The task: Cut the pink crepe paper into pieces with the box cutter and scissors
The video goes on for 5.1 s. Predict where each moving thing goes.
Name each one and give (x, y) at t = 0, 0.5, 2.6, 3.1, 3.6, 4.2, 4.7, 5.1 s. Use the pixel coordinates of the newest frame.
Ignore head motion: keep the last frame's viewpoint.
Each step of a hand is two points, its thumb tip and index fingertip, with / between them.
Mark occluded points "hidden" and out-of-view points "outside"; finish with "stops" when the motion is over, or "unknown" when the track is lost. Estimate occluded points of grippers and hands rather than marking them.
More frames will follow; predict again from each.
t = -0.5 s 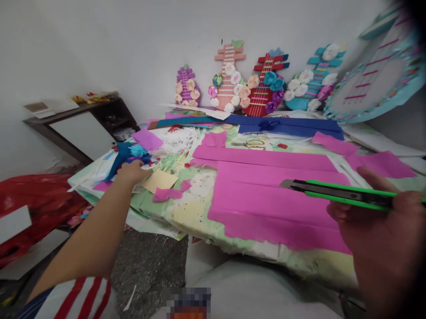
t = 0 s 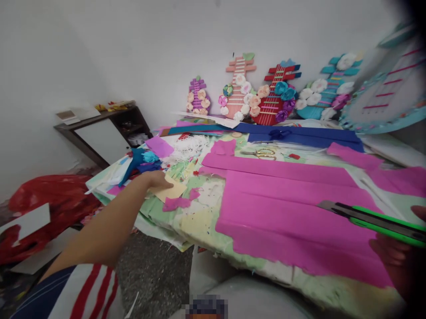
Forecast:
green box cutter: (367, 212) (356, 205) hidden (256, 185) (258, 184) (244, 200) (266, 159) (255, 163)
pale yellow paper square: (170, 189) (157, 167) hidden (236, 206) (236, 207) (236, 209) (241, 205) (240, 202)
left hand: (170, 177)/(166, 175) (153, 159)/(156, 157) (225, 252)/(225, 234) (228, 247)/(225, 226) (228, 245)/(226, 226) (236, 242)/(232, 226) (258, 223)/(245, 218) (258, 222)/(250, 211)

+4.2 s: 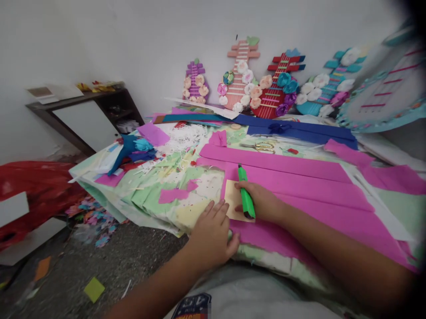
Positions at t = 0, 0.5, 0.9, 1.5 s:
green box cutter: (245, 192) (269, 151) (257, 155) (270, 153)
left hand: (236, 233)/(232, 218) (257, 215)/(244, 210) (258, 213)/(250, 203) (247, 203)/(247, 200)
right hand: (237, 207)/(235, 188) (270, 142)/(255, 150) (248, 153)/(247, 158) (255, 154)/(256, 146)

